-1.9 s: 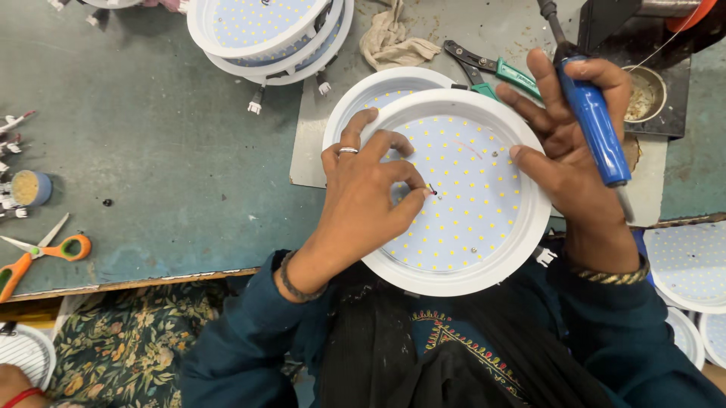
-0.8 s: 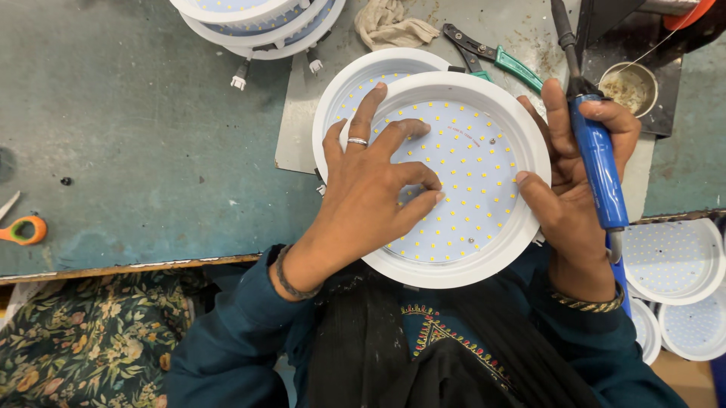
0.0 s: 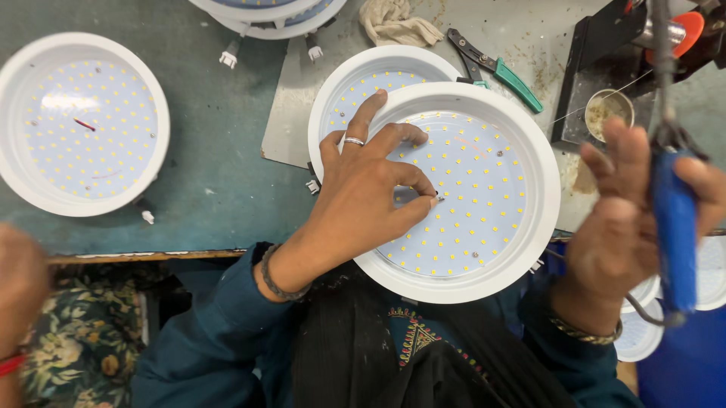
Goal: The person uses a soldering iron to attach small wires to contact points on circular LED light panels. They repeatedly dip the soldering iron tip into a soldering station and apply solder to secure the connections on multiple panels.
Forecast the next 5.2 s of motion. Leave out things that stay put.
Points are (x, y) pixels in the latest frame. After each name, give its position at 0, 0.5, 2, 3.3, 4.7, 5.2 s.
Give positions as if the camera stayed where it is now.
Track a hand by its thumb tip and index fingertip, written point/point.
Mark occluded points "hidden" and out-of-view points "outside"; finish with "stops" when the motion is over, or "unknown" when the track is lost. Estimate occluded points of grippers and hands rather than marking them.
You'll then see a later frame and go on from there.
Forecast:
blue soldering iron: (673, 193) (682, 242) (621, 222) (597, 156) (556, 222) (556, 226)
round white LED panel: (391, 127) (391, 127) (391, 127) (442, 171) (438, 182) (440, 183)
left hand: (426, 207)/(423, 204) (422, 205)/(421, 200) (421, 198)/(419, 195) (355, 147)/(384, 108) (438, 198)/(433, 194) (430, 185)/(422, 189)
right hand: (619, 199)/(682, 171) outside/(706, 250) (639, 213)/(658, 212) (555, 181)/(590, 151) (512, 242)/(551, 228) (515, 244)/(552, 231)

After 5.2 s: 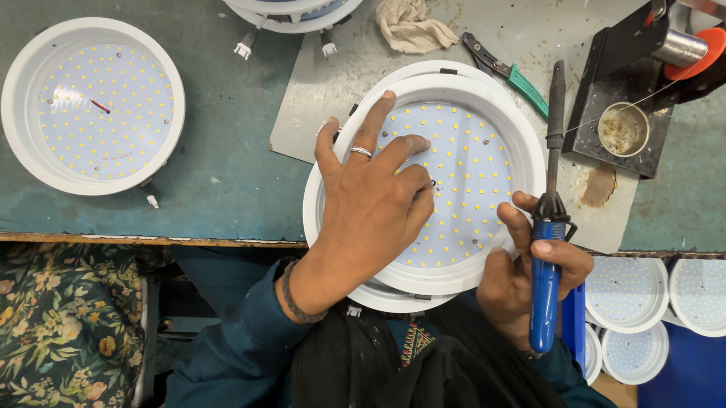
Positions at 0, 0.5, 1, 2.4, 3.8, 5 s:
blue soldering iron: (548, 236) (544, 245) (640, 257) (608, 239) (628, 239) (520, 245)
round white LED panel: (439, 185) (439, 184) (443, 185) (439, 186) (440, 181) outside
left hand: (426, 187)/(419, 191) (436, 197)/(428, 193) (428, 194)/(419, 198) (419, 195)/(412, 200) (420, 190)/(416, 193) outside
right hand: (507, 250)/(543, 241) (502, 256)/(542, 250) (625, 286)/(686, 252) (627, 234)/(630, 235) (669, 243)/(659, 234) (469, 242)/(533, 217)

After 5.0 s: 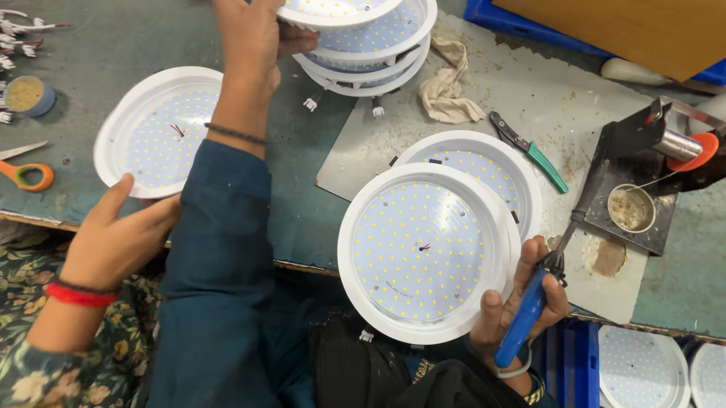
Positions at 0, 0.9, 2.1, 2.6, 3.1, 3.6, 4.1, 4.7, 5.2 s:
blue soldering iron: (538, 289) (554, 222) (542, 272) (545, 267) (555, 266) (611, 302) (595, 295) (550, 277) (568, 279)
round white LED panel: (422, 252) (421, 248) (420, 244) (426, 242) (430, 238) (429, 243) (423, 242) stops
left hand: outside (415, 244)/(423, 237) (421, 253)/(415, 250) (415, 247)/(413, 244) (423, 244)/(415, 242) (411, 248)/(407, 245) (408, 250)/(403, 250) stops
right hand: (491, 281)/(551, 265) (496, 249)/(554, 215) (487, 279)/(538, 264) (490, 278)/(541, 261) (496, 270)/(555, 260) (599, 325)/(613, 279) (607, 306)/(605, 282) (543, 270)/(559, 257) (569, 274)/(572, 276)

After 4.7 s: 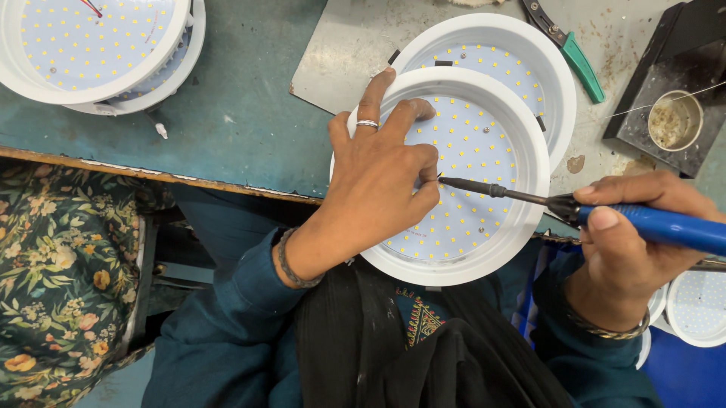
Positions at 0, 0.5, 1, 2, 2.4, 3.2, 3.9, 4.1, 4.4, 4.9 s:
blue soldering iron: (607, 218) (629, 220) (613, 214) (664, 209) (567, 229) (602, 192) (646, 119) (622, 224) (622, 200) (688, 80)
round white LED panel: (441, 176) (442, 176) (445, 174) (446, 173) (446, 162) (482, 127) hidden hidden hidden hidden
round white LED panel: hidden hidden hidden hidden hidden hidden (450, 145) (460, 165) (465, 165) (482, 136)
left hand: (423, 184)/(418, 187) (428, 186)/(421, 186) (428, 184)/(426, 186) (430, 175)/(431, 167) (397, 92)/(394, 60) (410, 165)/(376, 101) (423, 120)/(461, 96) (416, 151)/(447, 130) (424, 190)/(439, 171) (439, 145)/(457, 145)
right hand: (601, 210)/(620, 192) (636, 215)/(632, 214) (615, 203)/(639, 187) (684, 214)/(690, 198) (533, 230)/(568, 205) (519, 187)/(616, 167) (553, 129)/(650, 80) (526, 203)/(630, 193) (534, 200)/(628, 177) (561, 102)/(681, 53)

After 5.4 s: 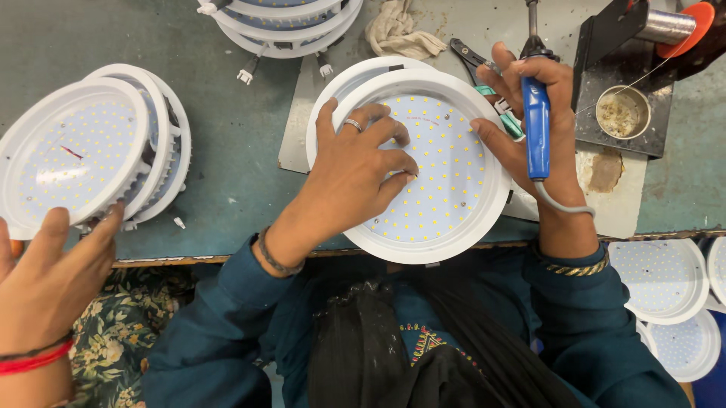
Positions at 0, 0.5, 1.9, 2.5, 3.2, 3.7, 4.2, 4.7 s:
blue soldering iron: (535, 96) (535, 99) (722, 199) (708, 166) (714, 168) outside (606, 194) (594, 187)
left hand: (405, 180)/(410, 176) (410, 174)/(408, 172) (417, 187)/(414, 181) (419, 186)/(416, 180) (422, 186)/(418, 179) (411, 181)/(404, 181) stops
right hand: (471, 126)/(515, 78) (472, 125)/(514, 81) (696, 168)/(693, 170) (672, 141)/(666, 145) (688, 144)/(676, 147) outside (609, 175)/(607, 179) (579, 170)/(577, 175)

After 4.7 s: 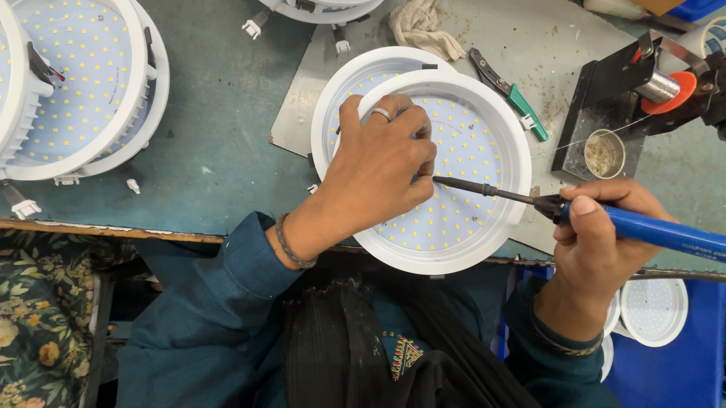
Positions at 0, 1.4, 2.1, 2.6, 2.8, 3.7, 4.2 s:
blue soldering iron: (596, 216) (595, 214) (597, 215) (605, 222) (582, 221) (576, 213) (528, 215)
round white LED panel: (436, 172) (430, 171) (430, 171) (432, 176) (435, 176) outside hidden
round white LED panel: hidden hidden hidden hidden hidden (406, 185) (421, 186)
left hand: (421, 180)/(413, 180) (417, 178)/(413, 178) (416, 181)/(411, 179) (379, 131)/(366, 97) (379, 128)/(365, 103) outside (390, 162)/(406, 140)
right hand: (586, 198)/(579, 203) (595, 199)/(597, 197) (599, 196)/(591, 201) (615, 224)/(604, 197) (589, 237)/(598, 197) (588, 230)/(585, 195) (507, 216)/(532, 195)

